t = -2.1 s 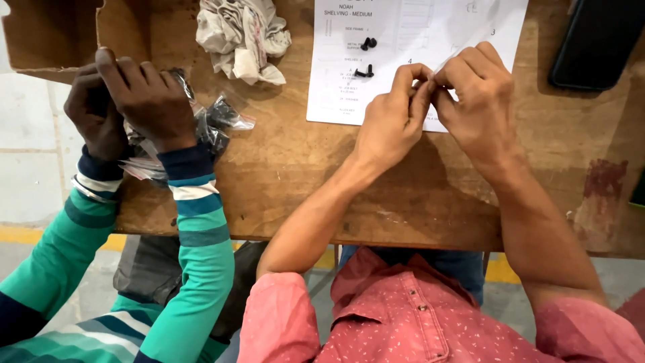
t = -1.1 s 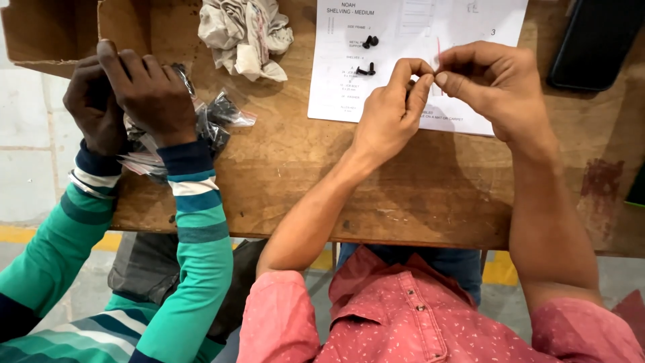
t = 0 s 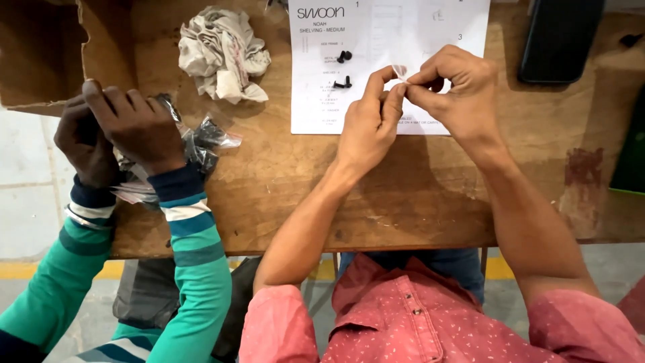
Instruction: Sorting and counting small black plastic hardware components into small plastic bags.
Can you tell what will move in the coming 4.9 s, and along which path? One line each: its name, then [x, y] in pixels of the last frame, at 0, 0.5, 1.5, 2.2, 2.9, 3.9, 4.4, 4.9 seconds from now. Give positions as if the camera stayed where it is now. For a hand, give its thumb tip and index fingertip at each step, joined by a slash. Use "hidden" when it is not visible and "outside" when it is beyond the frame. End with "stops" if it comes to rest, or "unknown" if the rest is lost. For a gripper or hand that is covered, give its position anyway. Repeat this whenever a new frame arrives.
small clear zip bag: [400, 74] [403, 81] [399, 70] [406, 67] [424, 53] [416, 55] [410, 64] [409, 65]
right hand: [408, 83]/[415, 81] [405, 89]/[416, 92] [409, 82]/[406, 71] [405, 79]/[412, 73] [409, 73]/[411, 68] [414, 65]/[417, 66] stops

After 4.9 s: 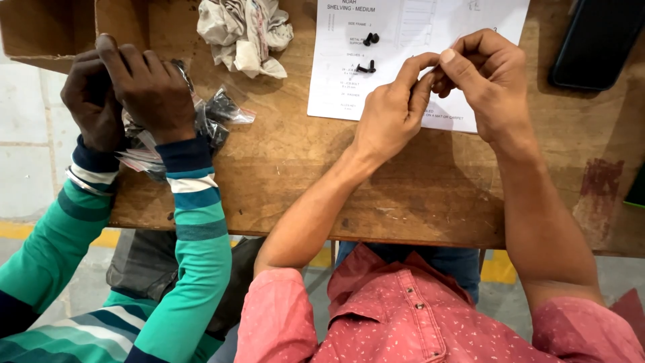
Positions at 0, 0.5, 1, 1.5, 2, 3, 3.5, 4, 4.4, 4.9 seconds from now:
small clear zip bag: [443, 50] [445, 52] [449, 53] [451, 52] [447, 53] [453, 44] [433, 72] [431, 84] [438, 68] [455, 79]
left hand: [430, 80]/[435, 55] [433, 82]/[436, 56] [434, 85]/[439, 55] [436, 85]/[440, 55] [435, 85]/[438, 55] [435, 82]/[439, 53] [430, 78]/[425, 68] [427, 78]/[422, 77] [431, 77]/[424, 73] [435, 82]/[434, 76]
right hand: [449, 52]/[447, 55] [452, 52]/[448, 58] [463, 46]/[453, 59] [458, 50]/[452, 61] [457, 50]/[449, 63] [462, 57]/[456, 63] [429, 81]/[438, 73] [453, 62]/[456, 67] [455, 57]/[455, 49] [456, 68]/[443, 43]

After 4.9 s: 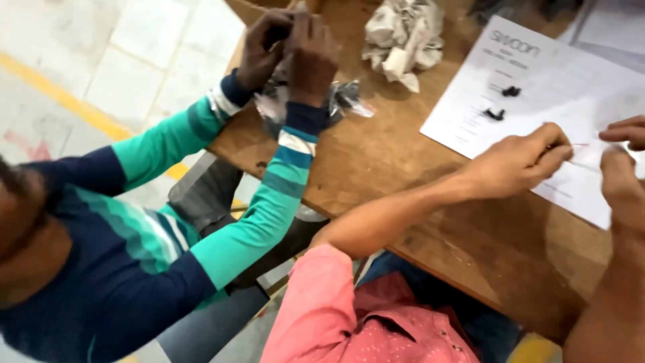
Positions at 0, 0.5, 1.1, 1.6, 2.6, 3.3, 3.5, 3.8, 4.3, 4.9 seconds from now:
small clear zip bag: [589, 157] [584, 165] [574, 167] [575, 166] [563, 156] [508, 156] [504, 154] [504, 156] [500, 163] [522, 186]
handful of black screws: hidden hidden hidden hidden hidden [467, 110] [473, 112] [485, 116] [491, 122] [513, 143]
left hand: [566, 153]/[563, 148] [566, 149]/[565, 160] [556, 152]/[548, 155] [550, 152]/[541, 155] [540, 137]/[536, 137] [453, 73]/[468, 94] [455, 74]/[469, 100] [463, 77]/[480, 105] [470, 74]/[489, 105] [501, 100]/[514, 126]
right hand: [595, 147]/[593, 121] [553, 190]/[582, 124] [549, 192]/[574, 132] [551, 185]/[571, 140] [538, 174]/[568, 135] [488, 166]/[525, 134] [483, 167]/[519, 134] [483, 165]/[520, 134] [479, 172]/[518, 137] [498, 196]/[539, 168]

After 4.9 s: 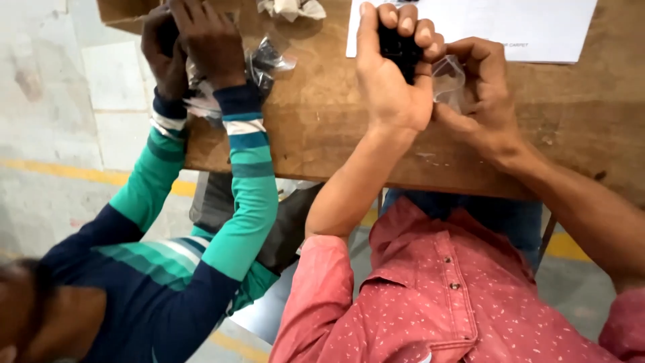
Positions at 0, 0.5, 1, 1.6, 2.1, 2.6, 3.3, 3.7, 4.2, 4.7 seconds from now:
small clear zip bag: [448, 83] [445, 95] [430, 109] [430, 116] stops
handful of black screws: [399, 50] [397, 70] [377, 89] [390, 95] [399, 94] [402, 97] [404, 96] [404, 96] [403, 95] [406, 100]
left hand: [362, 11]/[388, 33] [359, 30]/[387, 51] [346, 59]/[365, 68] [351, 60]/[377, 80] [359, 61]/[391, 87] [362, 61]/[392, 88] [371, 63]/[400, 88] [373, 63]/[405, 92] stops
right hand: [431, 104]/[455, 55] [433, 116]/[452, 66] [414, 126]/[438, 79] [419, 125]/[430, 88] [413, 130]/[432, 86] [413, 131]/[429, 89] [413, 129]/[429, 84] [416, 130]/[430, 87] [415, 130]/[430, 88] [411, 129]/[427, 95]

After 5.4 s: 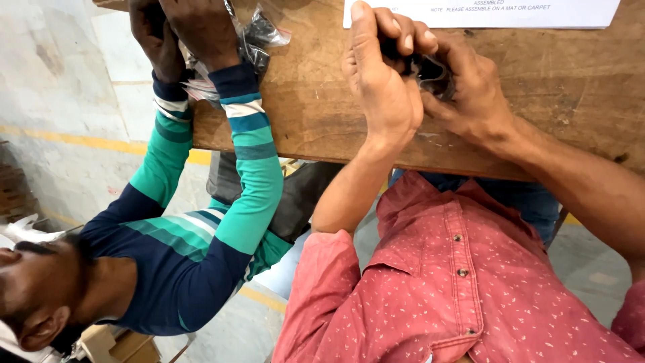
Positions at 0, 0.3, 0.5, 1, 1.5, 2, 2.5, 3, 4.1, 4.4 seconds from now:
small clear zip bag: [431, 73] [429, 71] [429, 71] [429, 71] [428, 73] [435, 70] [467, 38] outside outside outside
handful of black screws: [403, 61] [426, 69] [426, 68] [427, 69] [426, 71] [436, 68] [469, 38] outside outside outside
left hand: [354, 14]/[393, 50] [353, 18]/[395, 43] [357, 20]/[400, 52] [365, 27]/[411, 53] [366, 31]/[414, 55] [351, 45]/[389, 49] [447, 73]/[445, 53] [460, 17]/[464, 7] outside outside
right hand: [414, 90]/[429, 36] [412, 90]/[429, 40] [414, 88]/[429, 41] [413, 87]/[428, 44] [414, 90]/[427, 36] [412, 82]/[423, 41] [455, 55]/[470, 2] [508, 9]/outside outside outside

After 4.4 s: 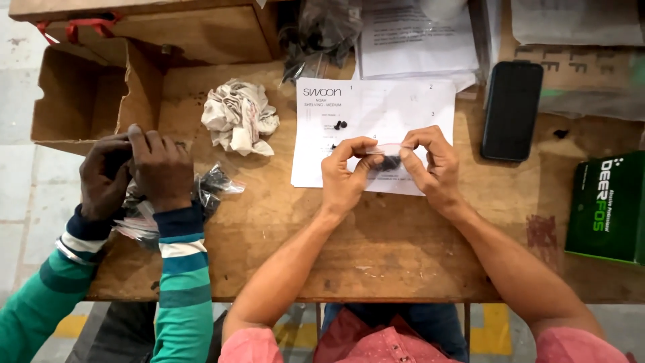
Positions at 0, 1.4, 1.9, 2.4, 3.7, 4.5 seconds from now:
small clear zip bag: [386, 159] [384, 166] [384, 166] [384, 166] [380, 173] [379, 172]
handful of black screws: [387, 162] [384, 168] [384, 168] [384, 168] hidden [378, 174]
left hand: [380, 158]/[372, 142] [379, 158]/[369, 140] [380, 159]/[368, 141] [381, 159]/[369, 142] [376, 164]/[356, 159] [372, 163]/[351, 157]
right hand: [404, 152]/[407, 147] [397, 161]/[397, 158] [396, 161]/[398, 157] [398, 161]/[399, 157] [388, 168]/[392, 167] [393, 166]/[397, 166]

